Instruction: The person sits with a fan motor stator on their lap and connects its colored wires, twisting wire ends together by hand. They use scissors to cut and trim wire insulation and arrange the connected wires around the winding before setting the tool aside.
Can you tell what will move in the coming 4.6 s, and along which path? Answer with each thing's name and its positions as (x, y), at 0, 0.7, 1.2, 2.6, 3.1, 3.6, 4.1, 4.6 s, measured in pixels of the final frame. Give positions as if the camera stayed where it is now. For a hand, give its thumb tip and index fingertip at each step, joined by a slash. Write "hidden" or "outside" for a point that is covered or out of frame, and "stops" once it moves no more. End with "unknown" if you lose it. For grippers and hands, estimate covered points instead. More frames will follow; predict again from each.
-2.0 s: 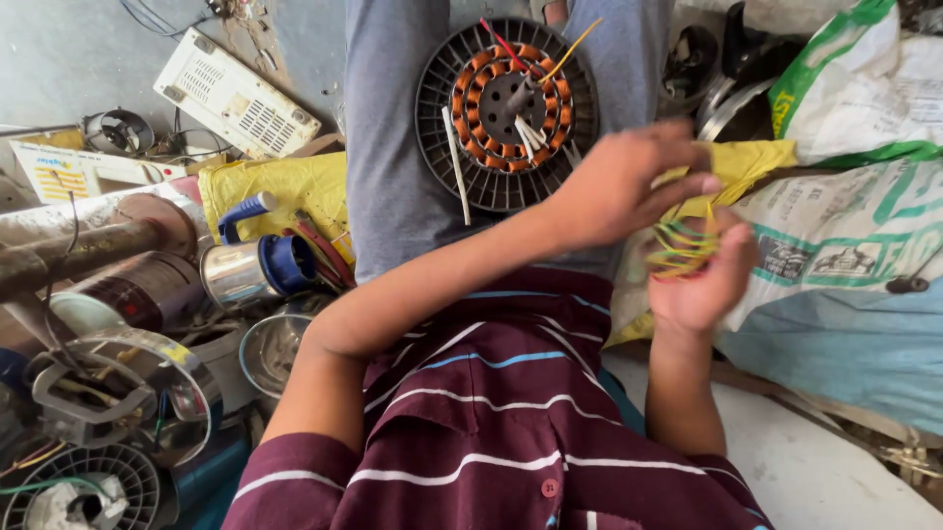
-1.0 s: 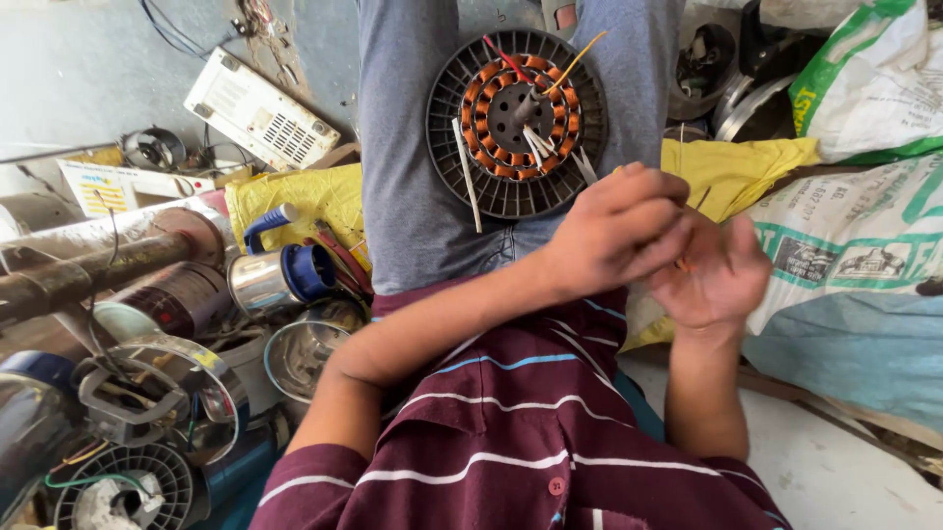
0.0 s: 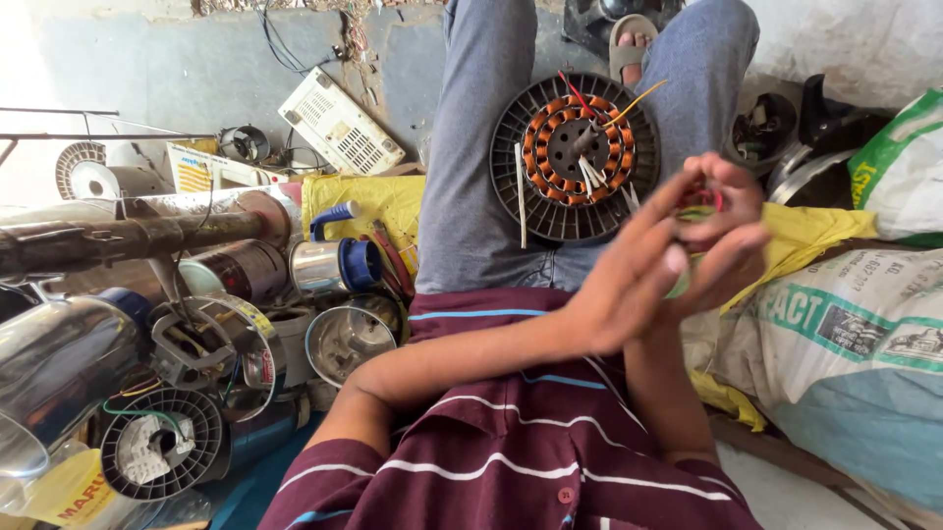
bundle of yellow, green and red wires: (693, 218) (688, 210) (651, 240) hidden hidden hidden hidden hidden
orange-handled scissors: (632, 202) (632, 202) (632, 202) (632, 202) (632, 202) (632, 202) (632, 202) (566, 186)
left hand: (677, 251)/(695, 229) (670, 271)/(699, 186) (655, 263)/(694, 172) outside unknown
right hand: (754, 253)/(693, 221) (702, 175)/(746, 96) (696, 223)/(737, 97) (873, 213)/(896, 140) unknown

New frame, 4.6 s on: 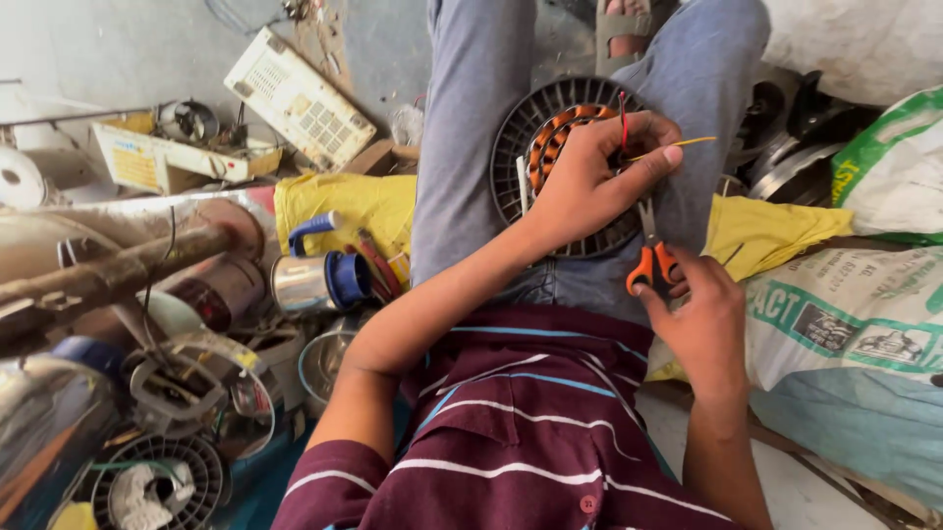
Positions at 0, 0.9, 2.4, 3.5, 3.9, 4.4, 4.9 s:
orange-handled scissors: (653, 253) (639, 233) (700, 260) (771, 206) (574, 273) (630, 252) (638, 245)
red and yellow stator lead wires: (656, 143) (653, 193) (647, 191) (642, 188) (647, 172) (645, 171) (653, 180)
left hand: (673, 157)/(673, 146) (676, 196)/(682, 183) (667, 201)/(678, 186) (663, 198)/(673, 183) (668, 174)/(672, 156) (655, 184)/(651, 148) (661, 184)/(664, 168)
right hand: (639, 287)/(667, 243) (670, 271)/(694, 209) (744, 280)/(765, 225) (780, 216)/(823, 196) (672, 278)/(688, 210) (684, 263)/(695, 220) (687, 247)/(709, 202)

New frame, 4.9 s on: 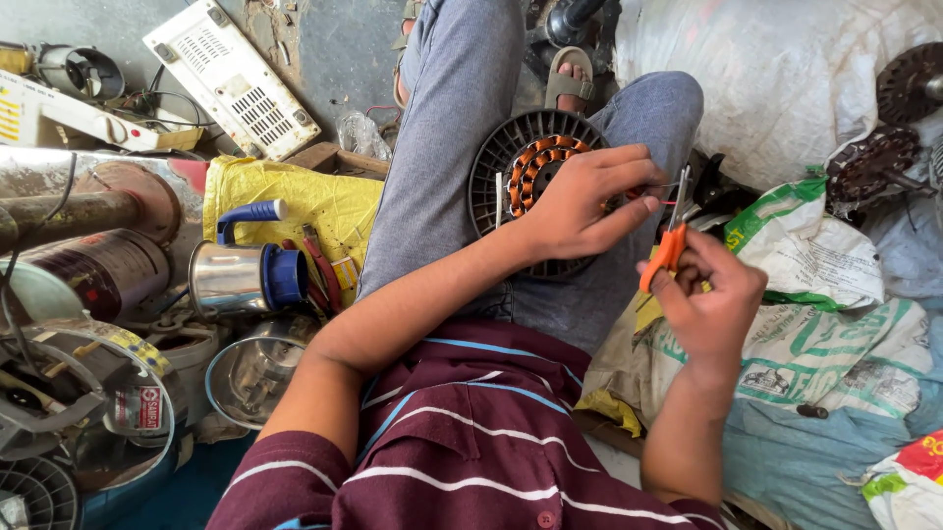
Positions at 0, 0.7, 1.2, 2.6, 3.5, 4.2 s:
orange-handled scissors: (672, 238) (673, 239) (670, 236) (706, 244) (665, 248) (664, 233)
red and yellow stator lead wires: (645, 197) (633, 195) (631, 194) (654, 187) (641, 190) (626, 191)
left hand: (652, 201)/(656, 188) (657, 206)/(664, 193) (656, 207)/(661, 201) (657, 192)/(664, 190) (660, 187)/(657, 156) (653, 199)/(639, 149)
right hand: (648, 266)/(670, 229) (660, 267)/(684, 223) (654, 259)/(678, 216) (666, 272)/(686, 221) (637, 272)/(656, 234) (647, 257)/(675, 210)

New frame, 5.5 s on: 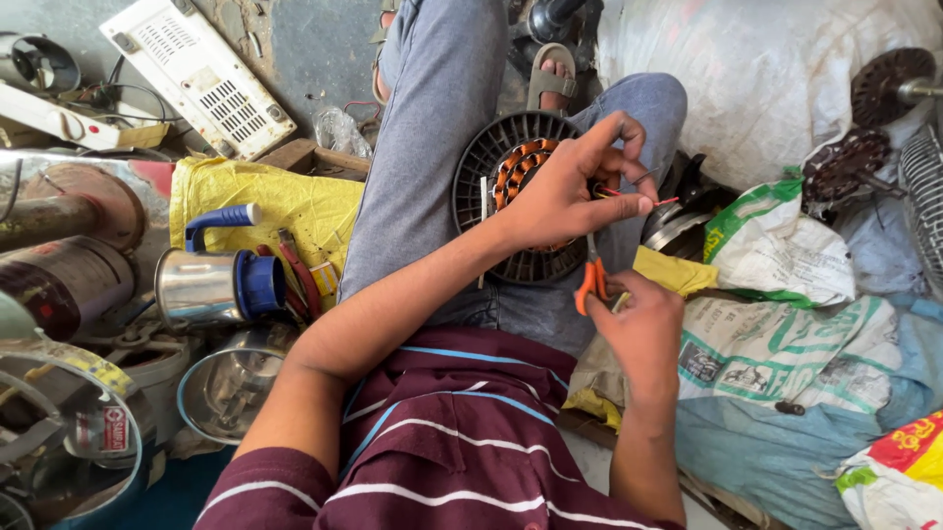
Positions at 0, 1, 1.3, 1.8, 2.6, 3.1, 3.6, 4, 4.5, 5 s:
orange-handled scissors: (594, 271) (587, 269) (587, 269) (587, 269) (587, 269) (587, 269) (587, 269) (587, 262) (632, 202) hidden
red and yellow stator lead wires: (628, 196) (624, 195) (627, 198) (646, 195) (621, 180) (679, 193) (655, 165) (630, 170) (520, 101) (520, 101)
left hand: (647, 205)/(628, 157) (640, 213)/(626, 164) (642, 218)/(641, 164) (649, 201)/(642, 193) (630, 101)/(665, 109) (612, 155)/(611, 136) (630, 184)/(632, 166) (633, 166)/(644, 152) (430, 94)/(436, 92) (330, 112)/(316, 91)
right hand: (586, 294)/(605, 277) (766, 182)/(761, 195) (653, 185)/(667, 176) (687, 163)/(679, 189) (661, 206)/(681, 194) (634, 191)/(641, 195) (745, 249)/(743, 244) (588, 294)/(639, 246) (639, 223)/(668, 204) (613, 259)/(615, 262)

